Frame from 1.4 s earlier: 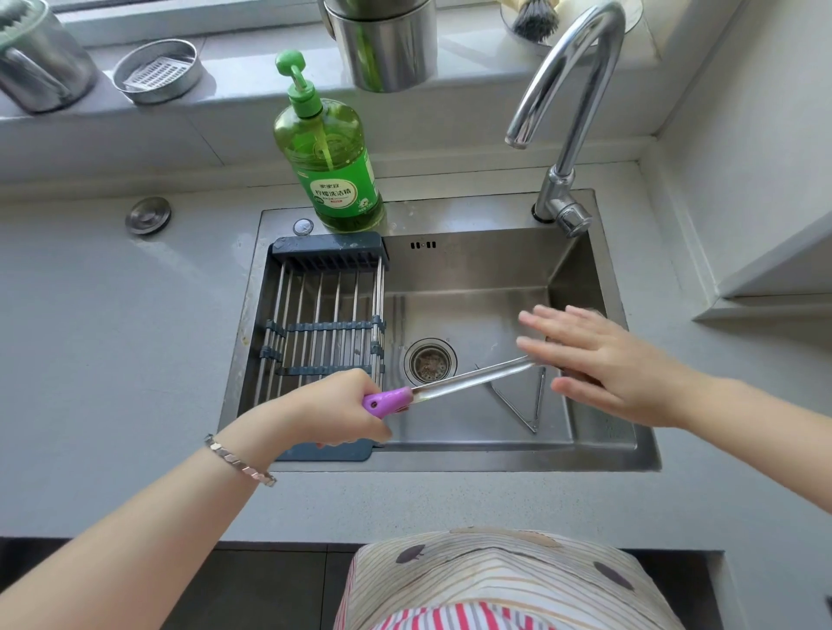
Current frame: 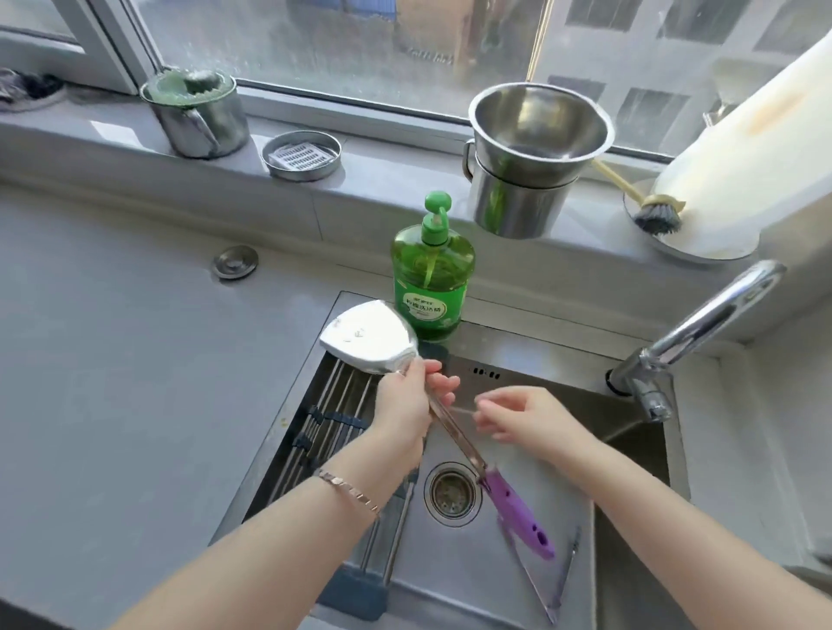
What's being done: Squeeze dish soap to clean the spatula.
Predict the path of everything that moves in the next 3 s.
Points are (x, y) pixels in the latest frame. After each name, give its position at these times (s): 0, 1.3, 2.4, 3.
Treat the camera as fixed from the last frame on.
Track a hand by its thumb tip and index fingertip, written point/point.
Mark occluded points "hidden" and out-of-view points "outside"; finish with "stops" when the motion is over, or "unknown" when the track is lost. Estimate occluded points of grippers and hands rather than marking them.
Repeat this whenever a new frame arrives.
metal spatula with purple handle: (439, 413) (399, 347) (420, 376) (454, 434)
left hand: (419, 362)/(442, 367) (375, 294)/(392, 292) (349, 314)/(372, 331) (369, 349)/(398, 384)
right hand: (479, 403)/(466, 404) (427, 197)/(423, 215) (463, 424)/(459, 387) (525, 429)/(507, 467)

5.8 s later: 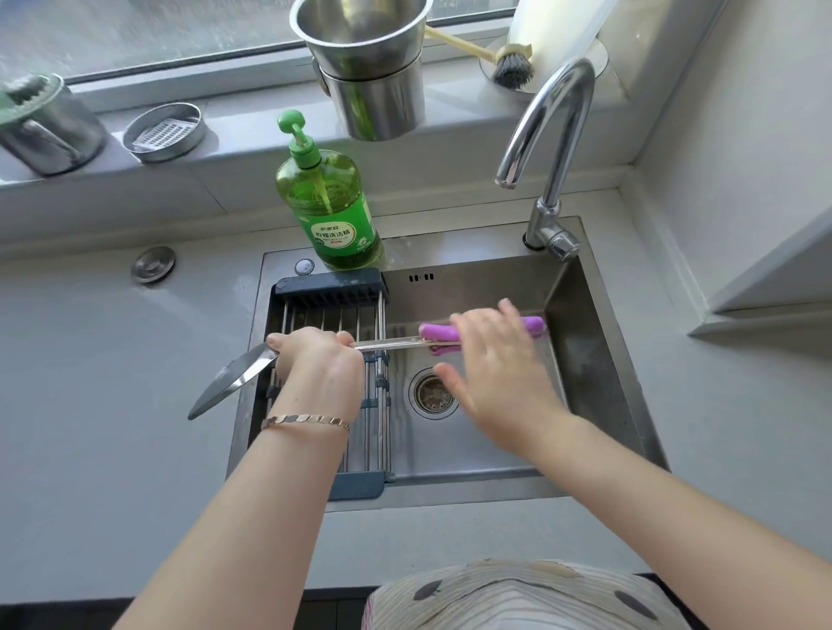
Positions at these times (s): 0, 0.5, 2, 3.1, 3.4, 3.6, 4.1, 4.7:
metal spatula with purple handle: hidden (371, 355) (376, 331) (377, 342) (401, 343) (408, 349) (396, 348) (393, 342)

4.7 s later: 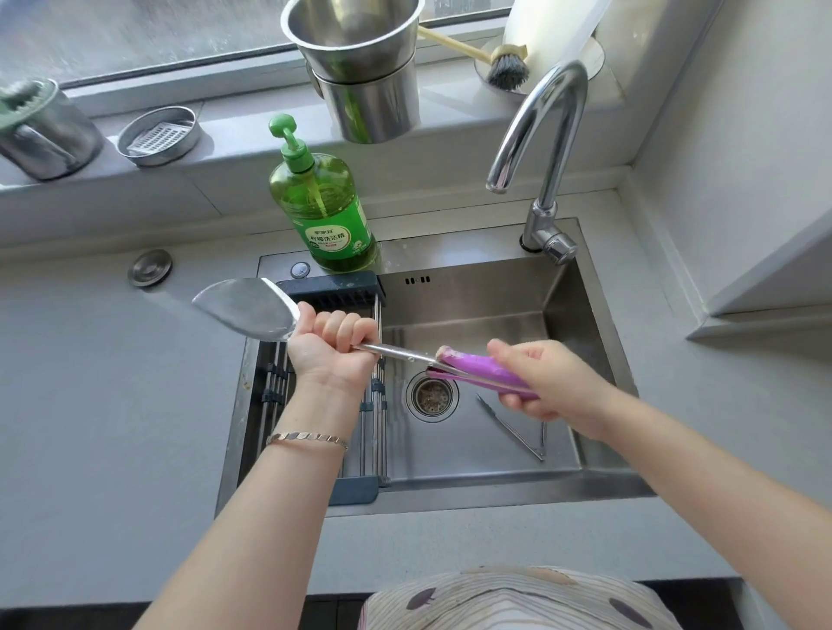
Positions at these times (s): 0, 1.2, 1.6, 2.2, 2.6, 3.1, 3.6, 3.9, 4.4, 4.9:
metal spatula with purple handle: (383, 349) (277, 265) (290, 290) (337, 305) (337, 282) (340, 279) (339, 273) (337, 277) (417, 296) (414, 327)
left hand: (305, 300)/(317, 341) (355, 285)/(334, 274) (296, 341)/(277, 339) (319, 320)/(302, 326) (326, 300)/(298, 302) (328, 296)/(291, 298) (331, 286)/(293, 288) (321, 301)/(299, 305) (368, 325)/(358, 336) (411, 385)/(387, 381)
right hand: (483, 341)/(484, 379) (413, 317)/(414, 355) (385, 133)/(373, 159) (282, 132)/(284, 158) (278, 135)/(274, 146) (277, 130)/(272, 143) (279, 133)/(281, 152) (316, 151)/(294, 175) (354, 352)/(378, 300) (414, 331)/(438, 282)

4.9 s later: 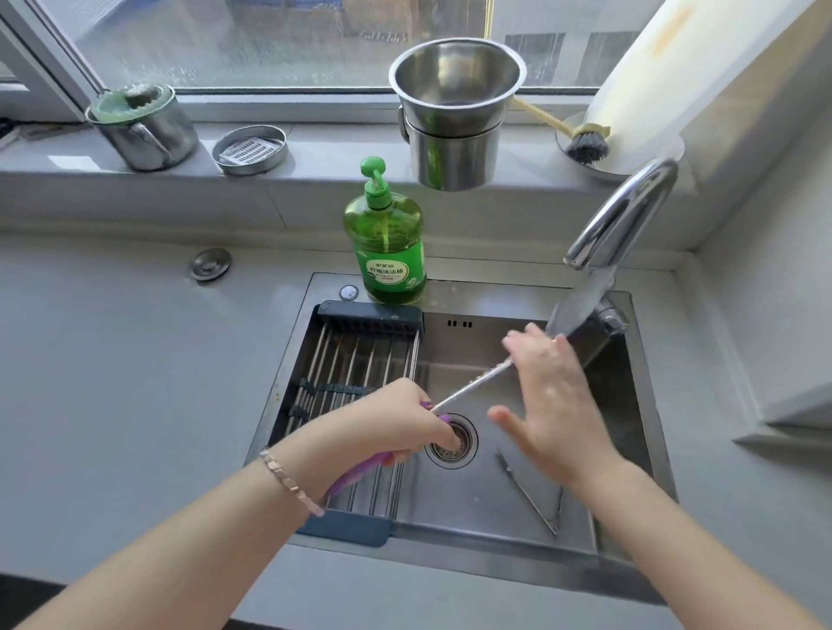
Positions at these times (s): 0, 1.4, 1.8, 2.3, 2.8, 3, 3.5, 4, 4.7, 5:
metal spatula with purple handle: (471, 386) (511, 393) (480, 395) (471, 428) (459, 429) (470, 436) (466, 453) (458, 442) (448, 433) (466, 464)
left hand: (457, 444)/(436, 436) (443, 398)/(436, 392) (444, 414)/(413, 430) (431, 422)/(409, 428) (418, 419)/(398, 426) (432, 402)/(415, 407) (420, 416)/(402, 419) (414, 428)/(386, 437) (409, 438)/(391, 439) (425, 454)/(408, 460)
right hand: (476, 394)/(498, 343) (455, 454)/(479, 371) (528, 405)/(574, 357) (532, 453)/(562, 407) (543, 441)/(562, 359) (526, 475)/(560, 450) (528, 486)/(577, 485) (552, 410)/(589, 436) (575, 397)/(581, 424) (547, 406)/(576, 375)

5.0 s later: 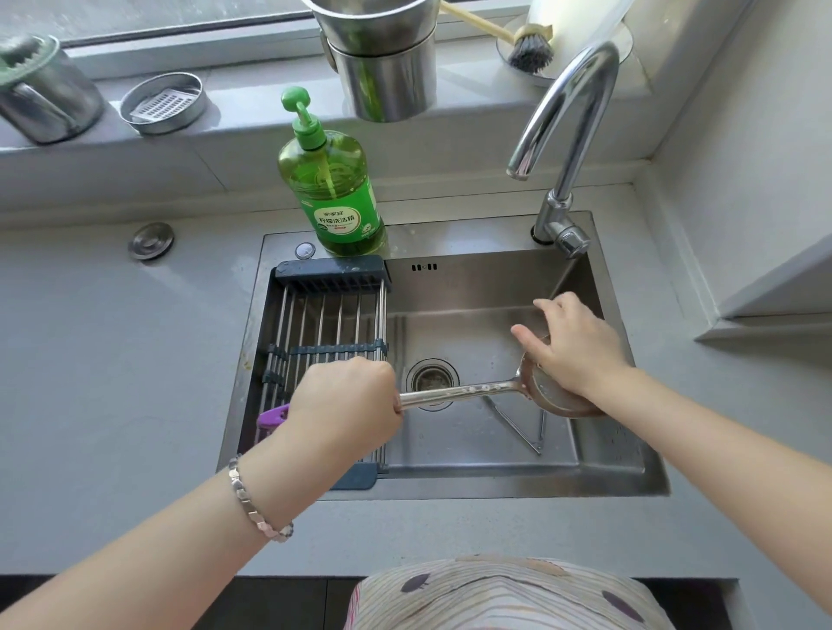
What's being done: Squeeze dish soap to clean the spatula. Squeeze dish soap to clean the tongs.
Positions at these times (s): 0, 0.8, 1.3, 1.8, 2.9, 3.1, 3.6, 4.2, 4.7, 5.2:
metal spatula with purple handle: (435, 395) (418, 382) (428, 393) (457, 378) (466, 385) stops
metal tongs: (525, 425) (525, 425) (525, 425) (525, 425) (502, 393) (476, 345) (355, 246) (332, 248) (349, 242) (339, 244)
left hand: (392, 391)/(376, 399) (386, 388)/(367, 396) (406, 424)/(384, 430) (451, 387)/(443, 396) (467, 381)/(463, 391) (483, 340)/(483, 355) (373, 242)/(380, 255) (354, 258)/(359, 259) (369, 253)/(375, 253) (359, 261)/(365, 264)
right hand: (509, 328)/(537, 294) (510, 386)/(532, 335) (564, 304)/(561, 292) (547, 378)/(542, 379) (503, 411)/(506, 415) (473, 366)/(482, 375) (386, 192)/(384, 208) (298, 101)/(294, 122) (299, 115)/(286, 116) (304, 107)/(292, 123)

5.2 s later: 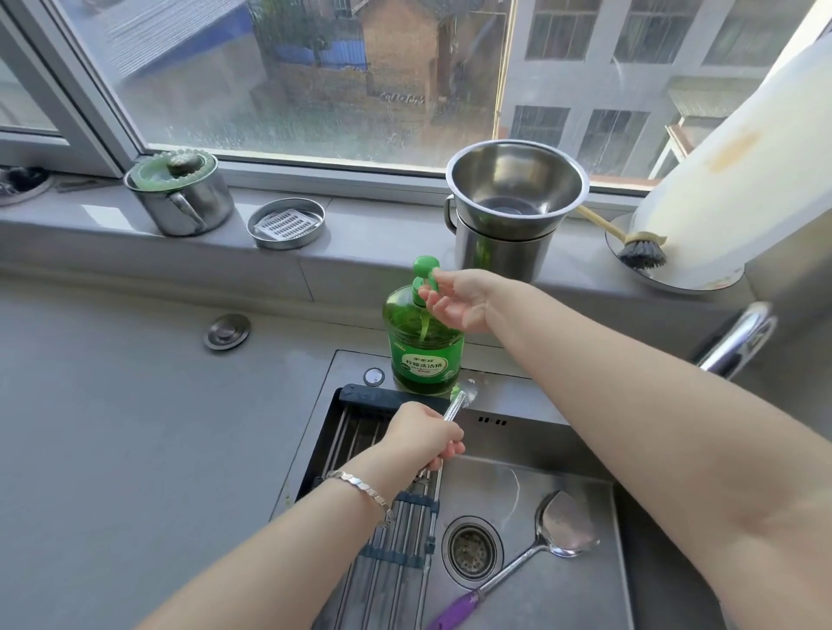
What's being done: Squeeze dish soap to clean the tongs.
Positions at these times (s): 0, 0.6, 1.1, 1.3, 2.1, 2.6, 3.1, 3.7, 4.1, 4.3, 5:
metal tongs: (443, 426) (547, 521) (601, 595) (607, 596) (643, 628) (637, 598) (621, 612) (588, 625) (587, 601) (576, 576) (578, 588)
left hand: (452, 436)/(453, 435) (550, 537)/(538, 561) outside outside outside outside outside outside outside outside/(597, 582) outside
right hand: (431, 276)/(420, 293) (572, 575)/(547, 465) outside/(547, 540) (619, 593)/(604, 569) outside/(600, 549) outside/(568, 588) outside/(603, 549) (699, 552)/(658, 540) (618, 593)/(628, 598) (658, 581)/(633, 593) outside/(638, 584)

